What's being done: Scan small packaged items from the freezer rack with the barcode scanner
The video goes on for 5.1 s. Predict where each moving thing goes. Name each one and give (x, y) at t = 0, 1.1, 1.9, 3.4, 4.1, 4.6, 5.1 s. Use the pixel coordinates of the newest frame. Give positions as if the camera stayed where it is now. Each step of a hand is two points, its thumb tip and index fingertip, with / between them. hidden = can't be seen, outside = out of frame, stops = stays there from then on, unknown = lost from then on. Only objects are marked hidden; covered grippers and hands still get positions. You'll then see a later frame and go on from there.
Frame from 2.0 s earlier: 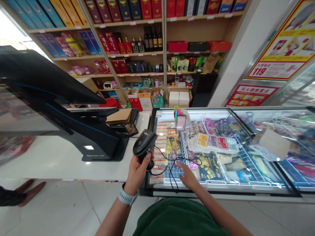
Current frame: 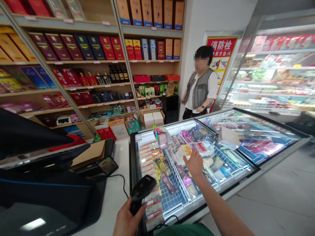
black barcode scanner: (142, 190) (145, 192) (143, 190) (150, 192) (153, 192) (153, 188) (153, 174)
small yellow-label packet: (187, 150) (188, 185) (185, 183) (179, 179) (176, 165) (175, 163) (176, 159)
left hand: (147, 202)/(145, 196) (151, 207)/(148, 197) (146, 205)/(144, 196) (151, 207)/(151, 197) (153, 207)/(154, 198) (150, 203)/(152, 189) (146, 185)/(150, 175)
right hand: (185, 156)/(193, 149) (193, 177)/(185, 179) (190, 182)/(185, 178) (185, 175)/(185, 179) (183, 170)/(183, 167) (182, 168)/(181, 165) (183, 165)/(182, 161)

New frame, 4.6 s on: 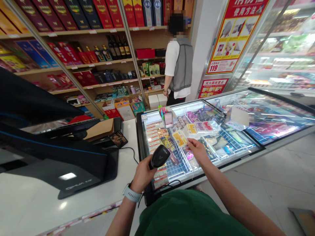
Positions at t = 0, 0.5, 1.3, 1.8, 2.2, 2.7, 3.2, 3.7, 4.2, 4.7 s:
black barcode scanner: (159, 157) (159, 146) (163, 151) (165, 153) (166, 154) stops
left hand: (157, 167)/(159, 157) (153, 154)/(157, 147) (157, 160)/(161, 151) (159, 162)/(163, 152) (160, 163)/(164, 154) (161, 164)/(165, 155) stops

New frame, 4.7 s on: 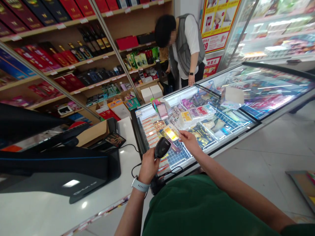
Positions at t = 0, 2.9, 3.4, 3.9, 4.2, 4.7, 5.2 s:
black barcode scanner: (162, 147) (120, 181) (128, 167) (142, 156) (148, 153) (154, 155) (159, 156)
small yellow-label packet: (171, 133) (122, 156) stops
left hand: (158, 156)/(160, 150) (124, 187)/(124, 185) (131, 174)/(130, 171) (145, 162)/(144, 157) (150, 160)/(149, 154) (158, 162)/(154, 158) (165, 163)/(159, 159)

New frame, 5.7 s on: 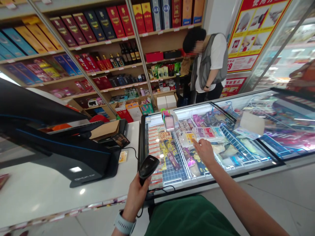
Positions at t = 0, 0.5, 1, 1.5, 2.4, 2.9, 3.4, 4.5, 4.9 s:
black barcode scanner: (148, 167) (144, 163) (143, 165) (143, 166) (140, 158) (147, 161) (149, 161) (151, 161) (152, 160)
small yellow-label packet: (190, 138) (184, 143) (180, 144) (180, 144) (174, 146) (174, 143) (172, 142) stops
left hand: (151, 175)/(149, 170) (146, 171)/(146, 166) (144, 174)/(143, 168) (144, 174)/(143, 169) (139, 167)/(139, 160) (141, 172)/(144, 161) (143, 171)/(145, 160) (143, 171)/(147, 158) (144, 170)/(149, 159)
right hand: (196, 145)/(193, 139) (191, 149)/(188, 142) (183, 150)/(184, 143) (185, 150)/(186, 140) (179, 144)/(179, 141) (179, 139)/(179, 136) (176, 141)/(177, 136) (175, 140)/(175, 136) (174, 139)/(174, 135)

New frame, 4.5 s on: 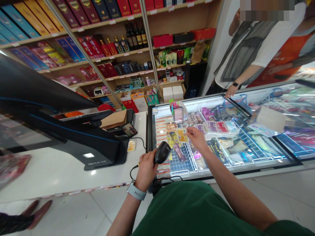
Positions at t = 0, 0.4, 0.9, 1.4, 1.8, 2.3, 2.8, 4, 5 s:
small yellow-label packet: (182, 135) (181, 134) (180, 135) (179, 137) (178, 137) (177, 137) (178, 138) (174, 141) (173, 143)
left hand: (155, 162)/(159, 150) (155, 161)/(160, 151) (156, 161)/(161, 151) (155, 163)/(161, 152) (155, 164)/(160, 154) (156, 164)/(160, 155) (156, 165)/(160, 155) (156, 166)/(161, 157) (156, 167)/(160, 159)
right hand: (186, 133)/(186, 129) (186, 132)/(186, 129) (184, 133)/(184, 129) (184, 134)/(182, 130) (183, 135)/(182, 131) (183, 135)/(182, 131) (183, 136)/(182, 132) (179, 139)/(178, 135) (178, 141)/(177, 136)

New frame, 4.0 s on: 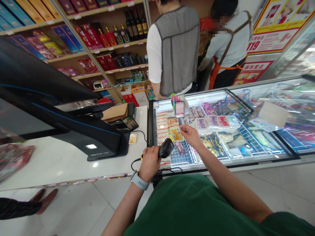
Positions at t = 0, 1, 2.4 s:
black barcode scanner: (166, 148) (165, 150) (156, 155)
small yellow-label packet: (176, 134) (174, 135) (166, 138)
left hand: (158, 156)/(162, 148) (158, 157)/(162, 150) (151, 165)/(154, 155)
right hand: (180, 132)/(179, 128) (180, 133)/(178, 129) (171, 134)/(170, 130)

